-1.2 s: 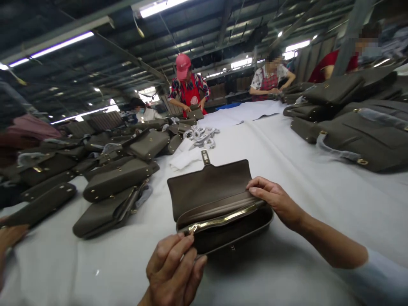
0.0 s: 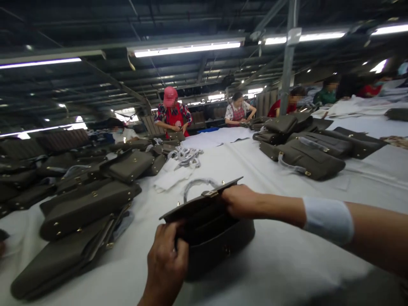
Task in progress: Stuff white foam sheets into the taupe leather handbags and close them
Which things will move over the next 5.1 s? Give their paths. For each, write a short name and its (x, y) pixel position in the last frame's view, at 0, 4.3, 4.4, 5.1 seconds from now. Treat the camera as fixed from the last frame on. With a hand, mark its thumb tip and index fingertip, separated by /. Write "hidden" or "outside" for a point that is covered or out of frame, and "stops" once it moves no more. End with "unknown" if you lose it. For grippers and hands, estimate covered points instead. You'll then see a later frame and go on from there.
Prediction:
taupe leather handbag: (210, 229) hidden hidden (217, 214)
white foam sheet: hidden (231, 199) (219, 195) (220, 183)
right hand: (231, 210)/(225, 210) (238, 215)/(236, 206) (244, 210)/(235, 199) (228, 186)/(226, 181)

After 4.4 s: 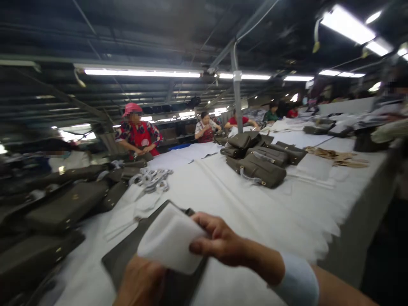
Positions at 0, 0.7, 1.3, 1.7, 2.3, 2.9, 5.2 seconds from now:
white foam sheet: (171, 241) (182, 215) (188, 214) (189, 215) (177, 246) (166, 234) hidden
right hand: (196, 255)/(192, 237) (190, 218)/(190, 211) (197, 219)/(194, 211) (198, 220)/(195, 211) (195, 240)/(195, 241) (185, 229)/(159, 223) unknown

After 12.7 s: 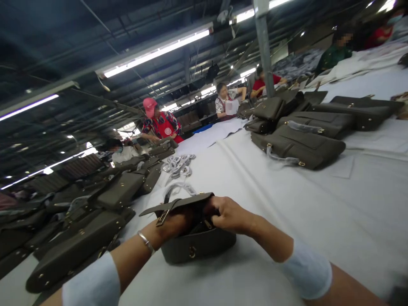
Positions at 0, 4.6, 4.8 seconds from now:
taupe leather handbag: (194, 231) outside outside
left hand: (193, 217)/(194, 217) (167, 304)/(172, 295) (157, 301)/(161, 279)
right hand: (218, 219)/(205, 215) outside/(132, 262) outside

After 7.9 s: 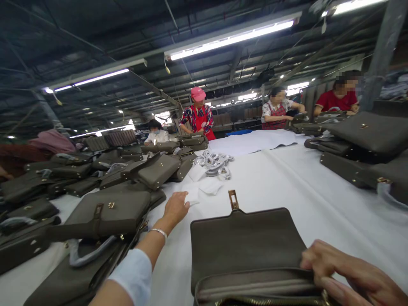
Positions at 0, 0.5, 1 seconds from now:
taupe leather handbag: (252, 268) (252, 260) (251, 252)
white foam sheet: (189, 194) (190, 190) (190, 178)
left hand: (188, 202)/(188, 193) (194, 200)/(191, 194) (187, 176)/(186, 176)

